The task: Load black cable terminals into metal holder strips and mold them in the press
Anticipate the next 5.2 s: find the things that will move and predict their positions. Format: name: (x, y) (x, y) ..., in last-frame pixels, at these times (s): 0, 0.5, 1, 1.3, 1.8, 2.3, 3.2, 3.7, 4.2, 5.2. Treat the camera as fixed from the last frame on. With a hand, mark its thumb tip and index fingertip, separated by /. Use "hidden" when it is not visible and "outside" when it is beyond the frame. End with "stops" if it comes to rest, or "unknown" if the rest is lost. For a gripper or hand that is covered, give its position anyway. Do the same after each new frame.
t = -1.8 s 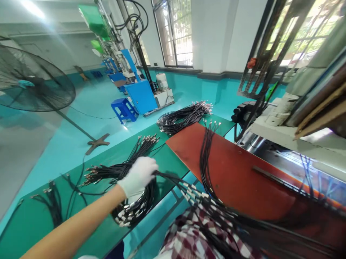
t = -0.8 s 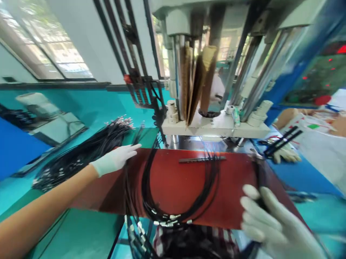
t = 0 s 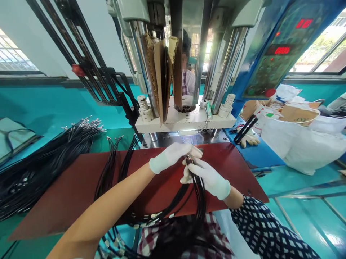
bundle of black cables with metal terminals: (170, 245) (166, 251) (165, 249) (162, 248) (154, 243) (152, 244) (154, 240) (153, 236) (152, 239) (153, 236)
metal holder strip: (183, 153) (182, 154) (160, 157) (176, 160) (179, 161) (177, 159) (175, 158) (176, 158) (176, 159) (177, 161)
left hand: (189, 142)/(199, 152) (178, 157)/(177, 153) (154, 164)/(151, 167) (173, 156)/(177, 167) (179, 157)/(181, 171) (179, 157)/(175, 165) (176, 154)/(177, 165) (176, 156)/(177, 165) (177, 156)/(175, 165) (178, 157)/(178, 167)
right hand: (189, 167)/(184, 166) (191, 166)/(189, 161) (188, 171)/(188, 173) (194, 172)/(190, 170) (179, 176)/(180, 184) (175, 182)/(178, 186) (180, 172)/(180, 175) (179, 166)/(180, 181) (175, 172)/(180, 178) (179, 171)/(182, 174)

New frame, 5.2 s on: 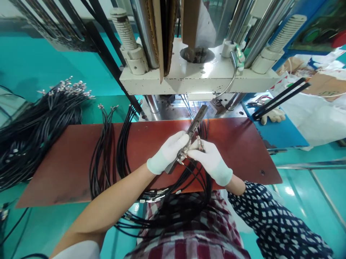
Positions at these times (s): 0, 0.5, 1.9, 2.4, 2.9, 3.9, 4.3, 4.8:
metal holder strip: (187, 139) (192, 132) (195, 136) (186, 138) (188, 141) (192, 143) (191, 143) (194, 144)
left hand: (188, 135)/(187, 146) (192, 139)/(185, 146) (195, 143)/(186, 148) (189, 135)/(187, 145) (191, 139)/(189, 148) (195, 144)/(188, 152) (194, 144)/(189, 153) (195, 150)/(186, 155)
right hand: (189, 151)/(192, 154) (189, 150)/(190, 152) (192, 149)/(198, 154) (208, 157)/(209, 153) (210, 142)/(205, 149) (199, 146)/(198, 150) (209, 145)/(202, 149) (203, 147)/(209, 152)

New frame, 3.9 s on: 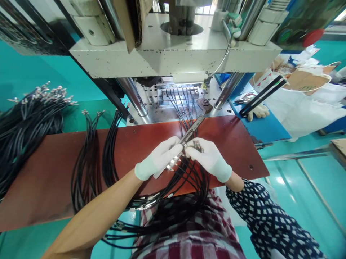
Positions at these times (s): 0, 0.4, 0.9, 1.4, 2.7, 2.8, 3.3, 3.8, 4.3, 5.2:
right hand: (187, 148)/(188, 151) (197, 146)/(192, 150) (192, 148)/(197, 152) (205, 141)/(198, 148) (193, 142)/(198, 151) (193, 142)/(198, 150) (212, 145)/(206, 149) (199, 139)/(201, 146) (197, 138)/(200, 146) (201, 143)/(200, 140)

